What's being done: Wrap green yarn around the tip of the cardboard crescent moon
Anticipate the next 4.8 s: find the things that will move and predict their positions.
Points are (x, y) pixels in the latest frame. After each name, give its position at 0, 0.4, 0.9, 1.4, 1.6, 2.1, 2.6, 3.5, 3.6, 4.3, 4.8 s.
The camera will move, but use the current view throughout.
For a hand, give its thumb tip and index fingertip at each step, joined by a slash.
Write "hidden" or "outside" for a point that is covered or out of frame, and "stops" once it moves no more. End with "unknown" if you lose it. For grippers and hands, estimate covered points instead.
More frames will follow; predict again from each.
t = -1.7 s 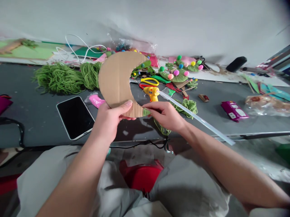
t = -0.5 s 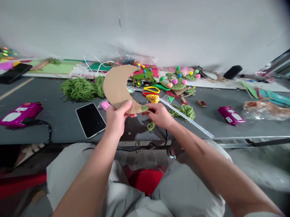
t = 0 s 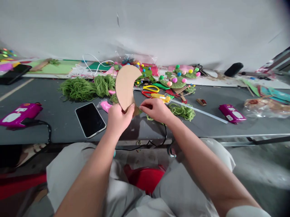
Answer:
cardboard crescent moon: (125, 87) (106, 81) (111, 87) (130, 90) (117, 85) (118, 87) (125, 85) (98, 79) (97, 79) (102, 78) (123, 88)
left hand: (135, 105)/(129, 114) (128, 96)/(126, 99) (128, 98)/(124, 97) (142, 107)/(138, 109) (136, 99)/(134, 101) (134, 98)/(132, 99) (140, 102)/(137, 105) (127, 91)/(126, 95) (126, 91)/(125, 94) (129, 93)/(129, 95) (137, 100)/(135, 101)
right hand: (140, 108)/(140, 111) (139, 111)/(138, 116) (142, 108)/(140, 112) (145, 107)/(146, 110) (144, 108)/(143, 111) (145, 108)/(142, 111) (145, 107)/(145, 110) (139, 111)/(142, 113) (136, 112)/(142, 116) (138, 102)/(138, 107) (145, 106)/(141, 107)

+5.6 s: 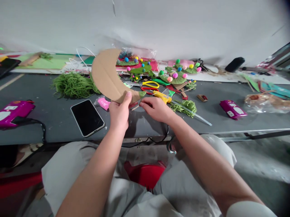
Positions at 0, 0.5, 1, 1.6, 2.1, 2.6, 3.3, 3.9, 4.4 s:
cardboard crescent moon: (105, 77) (123, 83) (123, 80) (109, 80) (134, 85) (115, 74) (125, 84) (123, 79) (105, 78)
left hand: (132, 91)/(130, 94) (137, 97)/(136, 97) (141, 98)/(139, 101) (131, 91)/(129, 93) (146, 103)/(142, 103) (137, 94)/(134, 98) (139, 97)/(137, 98) (138, 97)/(135, 104) (129, 91)/(128, 94)
right hand: (141, 104)/(142, 110) (147, 105)/(144, 109) (149, 103)/(147, 106) (144, 104)/(144, 110) (150, 104)/(149, 107) (144, 105)/(146, 111) (148, 106)/(148, 112) (144, 104)/(148, 111) (140, 107)/(143, 114)

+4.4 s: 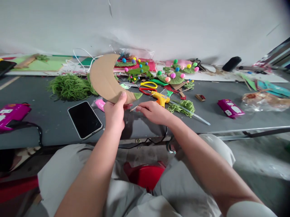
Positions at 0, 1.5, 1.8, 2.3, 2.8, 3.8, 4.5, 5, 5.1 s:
cardboard crescent moon: (102, 80) (101, 79) (108, 81) (135, 84) (113, 75) (138, 86) (117, 78) (110, 82) (112, 82)
left hand: (127, 92)/(126, 95) (125, 91)/(124, 94) (129, 93)/(126, 97) (142, 104)/(135, 113) (133, 94)/(131, 103) (146, 105)/(139, 113) (135, 95)/(134, 106) (129, 94)/(127, 97) (131, 95)/(128, 98)
right hand: (138, 108)/(141, 115) (138, 104)/(138, 111) (140, 106)/(137, 110) (148, 104)/(149, 110) (142, 98)/(145, 106) (150, 104)/(155, 110) (143, 103)/(146, 110) (142, 106)/(139, 110) (143, 106)/(141, 110)

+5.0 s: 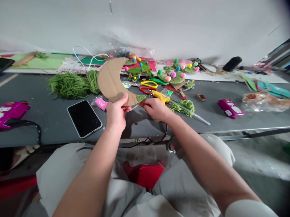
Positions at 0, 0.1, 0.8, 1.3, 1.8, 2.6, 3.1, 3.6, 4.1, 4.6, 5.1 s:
cardboard crescent moon: (109, 81) (112, 80) (130, 83) (109, 78) (112, 74) (128, 86) (128, 80) (109, 78) (133, 87) (127, 81) (114, 78)
left hand: (129, 93)/(127, 96) (131, 94)/(128, 96) (140, 102)/(136, 112) (132, 93)/(129, 97) (134, 94)/(132, 102) (142, 100)/(138, 102) (140, 99)/(136, 110) (132, 92)/(129, 97) (145, 103)/(140, 107) (139, 99)/(135, 110) (133, 93)/(133, 103)
right hand: (141, 105)/(139, 110) (143, 105)/(141, 109) (147, 103)/(150, 109) (142, 101)/(143, 110) (139, 104)/(142, 112) (146, 104)/(141, 107) (145, 103)/(146, 109) (139, 105)/(143, 112) (148, 104)/(146, 109) (146, 102)/(149, 108) (140, 106)/(142, 114)

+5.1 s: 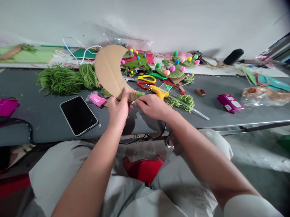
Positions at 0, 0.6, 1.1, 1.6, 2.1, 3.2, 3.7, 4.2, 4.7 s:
cardboard crescent moon: (108, 71) (121, 82) (130, 79) (113, 69) (107, 70) (116, 70) (114, 68) (108, 62) (82, 46)
loose green yarn strand and bundle: (184, 102) (184, 102) (186, 102) (184, 103) (184, 103) (186, 102) (187, 101) (166, 111) (180, 107)
left hand: (130, 88)/(130, 99) (133, 91)/(131, 94) (139, 98)/(136, 101) (132, 89)/(131, 95) (127, 87)/(126, 90) (134, 90)/(132, 97) (133, 89)/(131, 96) (127, 86)/(126, 95) (114, 81)/(117, 90)
right hand: (137, 101)/(140, 110) (142, 104)/(138, 105) (143, 100)/(144, 106) (136, 102)/(140, 110) (136, 105)/(135, 110) (142, 97)/(150, 104) (139, 94)/(143, 101) (148, 94)/(154, 104) (164, 98)/(169, 100)

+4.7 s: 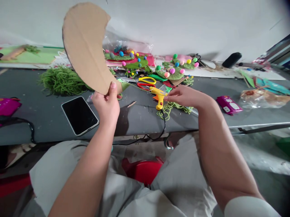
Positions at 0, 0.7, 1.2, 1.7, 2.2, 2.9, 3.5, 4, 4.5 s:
cardboard crescent moon: (85, 48) (125, 59) (130, 66) (105, 66) (100, 73) (117, 82) (134, 80) (120, 61) (120, 65)
loose green yarn strand and bundle: (179, 108) (185, 104) (183, 105) (182, 104) (182, 104) (182, 104) (185, 102) (178, 99) (176, 97)
left hand: (115, 82)/(118, 91) (135, 90)/(134, 97) (138, 95)/(136, 101) (133, 89)/(132, 93) (129, 89)/(126, 93) (126, 90)/(124, 90) (136, 95)/(127, 85) (134, 84)/(127, 85) (134, 82)/(130, 83)
right hand: (163, 99)/(168, 102) (144, 94)/(142, 92) (142, 88)/(143, 93) (139, 99)/(138, 103) (137, 99)/(139, 104) (140, 99)/(142, 102) (147, 91)/(146, 94) (147, 95)/(143, 96) (148, 98)/(143, 97)

